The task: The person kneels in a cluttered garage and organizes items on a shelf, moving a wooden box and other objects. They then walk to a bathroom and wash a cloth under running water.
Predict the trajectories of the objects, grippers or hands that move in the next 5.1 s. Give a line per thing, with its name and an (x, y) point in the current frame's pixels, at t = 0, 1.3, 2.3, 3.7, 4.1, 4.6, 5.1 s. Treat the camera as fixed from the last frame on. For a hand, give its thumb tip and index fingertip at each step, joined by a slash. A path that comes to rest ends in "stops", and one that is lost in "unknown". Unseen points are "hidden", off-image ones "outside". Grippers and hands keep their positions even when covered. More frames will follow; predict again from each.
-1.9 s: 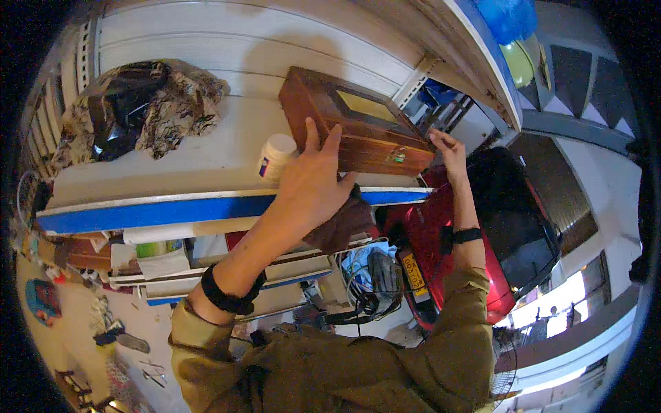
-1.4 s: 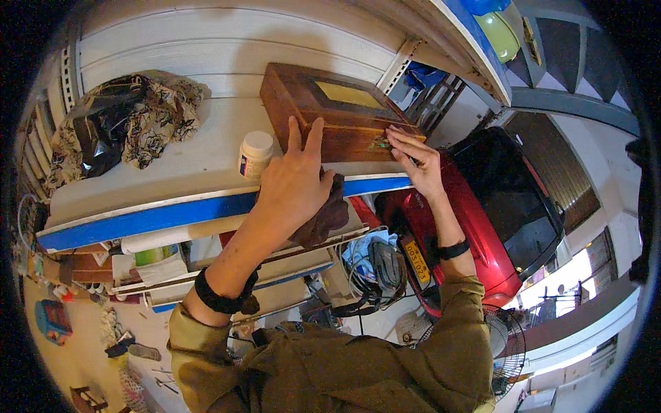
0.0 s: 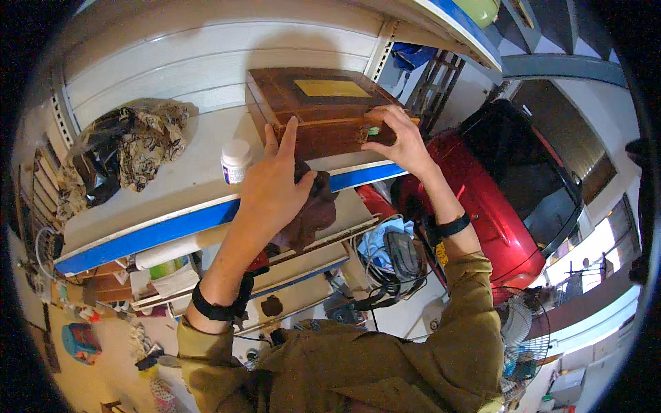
dark brown cloth: (308, 212) (313, 217) (280, 363) (322, 392) (315, 390) (321, 394) (334, 379)
long white paper roll: (191, 246) (191, 246) (191, 246) (191, 246) (191, 246) (212, 242) (228, 327)
left hand: (308, 174)/(291, 120) (312, 168)/(278, 123) (274, 359)/(277, 332) (313, 397)/(319, 375) (218, 251)/(223, 222) (218, 230)/(229, 211) (224, 288)/(233, 259)
right hand: (370, 144)/(375, 113) (402, 120)/(400, 120) (294, 361)/(292, 342) (320, 398)/(328, 381) (325, 397)/(326, 385) (330, 402)/(329, 395) (344, 384)/(345, 373)

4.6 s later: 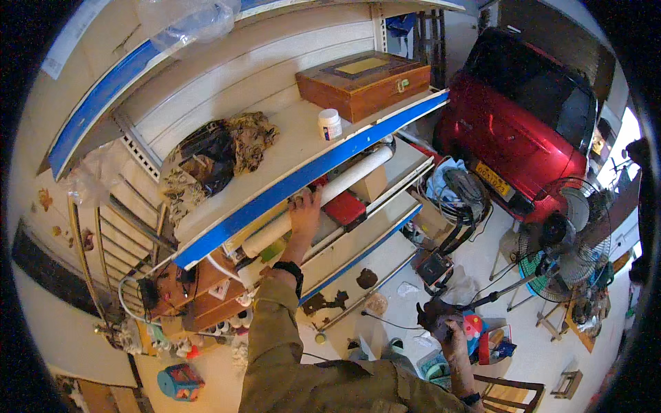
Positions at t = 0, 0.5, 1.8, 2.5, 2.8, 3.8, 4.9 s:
dark brown cloth: (439, 317) (446, 301) (426, 281) (418, 278) (419, 280) (436, 279) (446, 281)
long white paper roll: (320, 198) (364, 212) (242, 96) (236, 108) (232, 108) hidden (284, 80)
small white bottle: (329, 125) (329, 125) (329, 125) (329, 125) (329, 125) (329, 125) (289, 117)
left hand: (311, 207)/(317, 185) (339, 234)/(343, 200) (226, 111)/(230, 94) (246, 118)/(241, 91) (241, 114)/(240, 90) (273, 109)/(273, 98) (299, 118)/(282, 115)
right hand: (449, 321)/(446, 316) (456, 301)/(453, 292) (435, 281)/(432, 274) (428, 276)/(421, 271) (430, 279)/(427, 273) (446, 279)/(441, 272) (459, 281)/(452, 275)

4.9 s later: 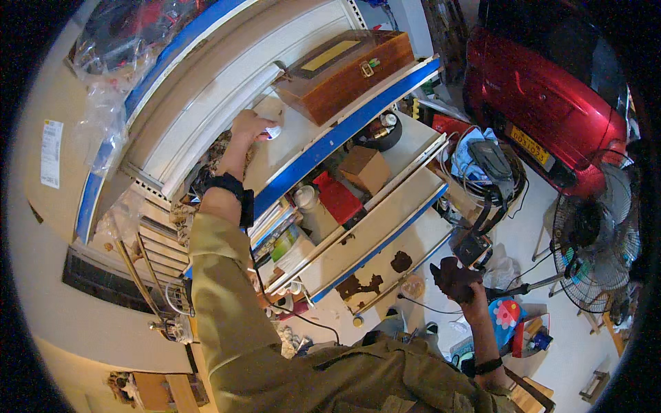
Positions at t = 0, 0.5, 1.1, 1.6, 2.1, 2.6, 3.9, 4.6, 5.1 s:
dark brown cloth: (454, 280) (452, 278) (445, 279) (445, 281) (449, 280) (444, 282) (324, 285) (411, 225) (353, 261)
small white bottle: (270, 128) (269, 109) (267, 112) (278, 111) (263, 116) stops
small cardboard box: (364, 169) (364, 169) (364, 169) (364, 169) (364, 169) (364, 169) (368, 166) (426, 252) (432, 229)
left hand: (277, 127)/(263, 127) (264, 112)/(257, 103) (270, 122)/(272, 119) (271, 121)/(276, 116) (257, 112)/(257, 109) (372, 265)/(369, 260) (310, 283)/(309, 269) (407, 233)/(406, 215) (350, 250)/(345, 238)
right hand: (469, 282)/(464, 273) (467, 281)/(463, 274) (459, 282)/(455, 274) (460, 284)/(456, 276) (461, 286)/(458, 277) (458, 283)/(454, 274) (374, 182)/(391, 148) (427, 273)/(449, 225) (435, 267)/(471, 207)

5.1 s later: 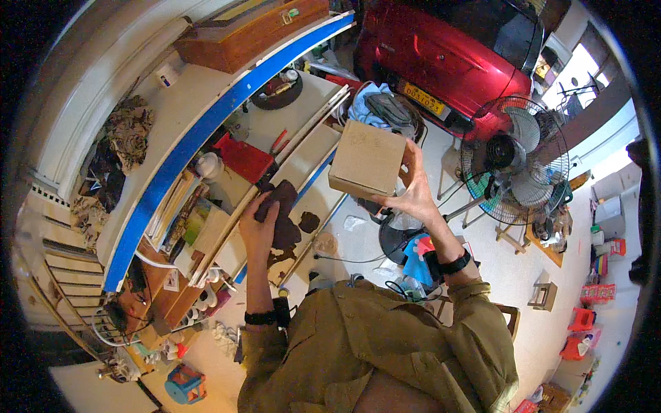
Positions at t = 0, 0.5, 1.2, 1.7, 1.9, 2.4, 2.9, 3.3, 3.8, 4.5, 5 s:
dark brown cloth: (281, 215) (268, 235) (260, 245) (241, 252) (243, 250) (240, 251) (239, 250) (236, 247) (242, 248) (246, 251) (249, 247)
small cardboard box: (368, 159) (370, 134) (174, 80) (168, 85) (165, 84) stops
red and black case: (246, 159) (246, 159) (246, 159) (246, 159) (246, 159) (246, 159) (246, 159) (246, 159) (246, 159) (285, 167) outside
left hand: (276, 203)/(268, 192) (260, 226)/(254, 217) (250, 239)/(244, 230) (232, 247)/(228, 240) (234, 246)/(229, 238) (233, 244)/(228, 237) (232, 244)/(227, 238) (230, 242)/(226, 236) (231, 241)/(229, 235) stops
right hand: (375, 198)/(400, 136) (403, 142)/(389, 132) (178, 82)/(216, 38) (168, 100)/(193, 36) (163, 95)/(188, 36) (160, 98)/(188, 43) (165, 92)/(178, 48) (155, 86)/(165, 45) (251, 168)/(263, 158) (304, 179)/(301, 148) outside

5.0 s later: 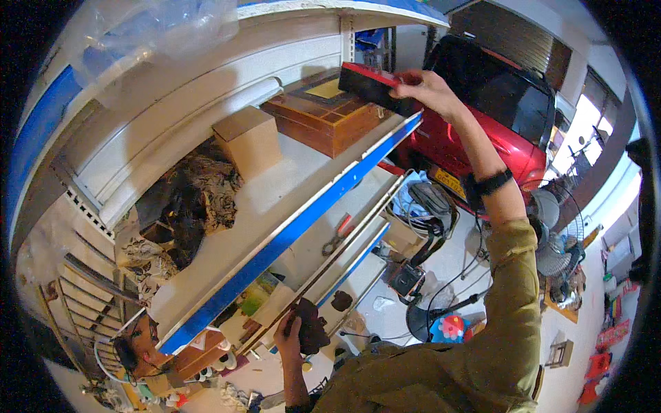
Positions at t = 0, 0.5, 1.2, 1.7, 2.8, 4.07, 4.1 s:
dark brown cloth: (310, 325) (303, 332) (309, 327) (306, 327) (326, 326) (406, 365) (406, 367)
red and black case: (376, 88) (312, 94) (323, 84) (314, 81) hidden (341, 99) (341, 99)
left hand: (297, 318)/(293, 312) (291, 327)/(285, 321) (298, 323)/(291, 318) (293, 324)/(287, 318) (320, 322)/(315, 309) (403, 365)/(398, 356) (404, 367)/(398, 357)
right hand: (395, 95)/(397, 83) (321, 93)/(333, 80) (326, 87)/(344, 77) (321, 93)/(333, 74) (375, 308)/(365, 294) (424, 364)/(418, 357) (423, 365)/(417, 358)

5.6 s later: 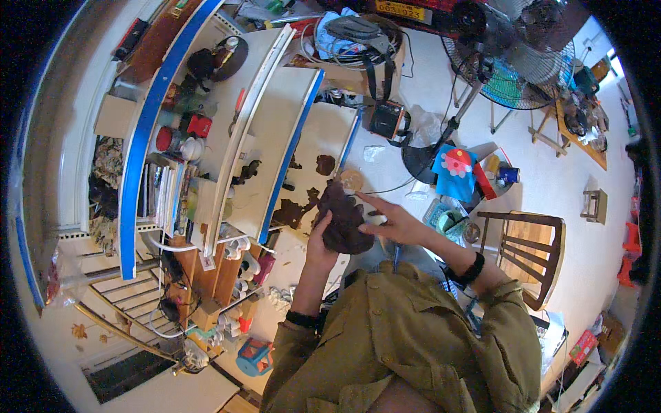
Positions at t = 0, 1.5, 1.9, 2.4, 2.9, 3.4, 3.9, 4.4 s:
dark brown cloth: (344, 220) (298, 249) (293, 250) (299, 244) (305, 236) (360, 204) (447, 213) (481, 245)
left hand: (330, 214)/(337, 203) (285, 241)/(284, 232) (282, 242)/(285, 233) (290, 236)/(295, 227) (300, 227)/(313, 224) (360, 190)/(367, 190) (457, 200)/(457, 199) (492, 240)/(495, 237)
right hand: (364, 233)/(359, 200) (456, 321)/(456, 313) (430, 345)/(432, 337) (424, 308)/(422, 300) (399, 361)/(400, 357) (407, 340)/(409, 338) (372, 347)/(371, 344) (343, 341)/(343, 340)

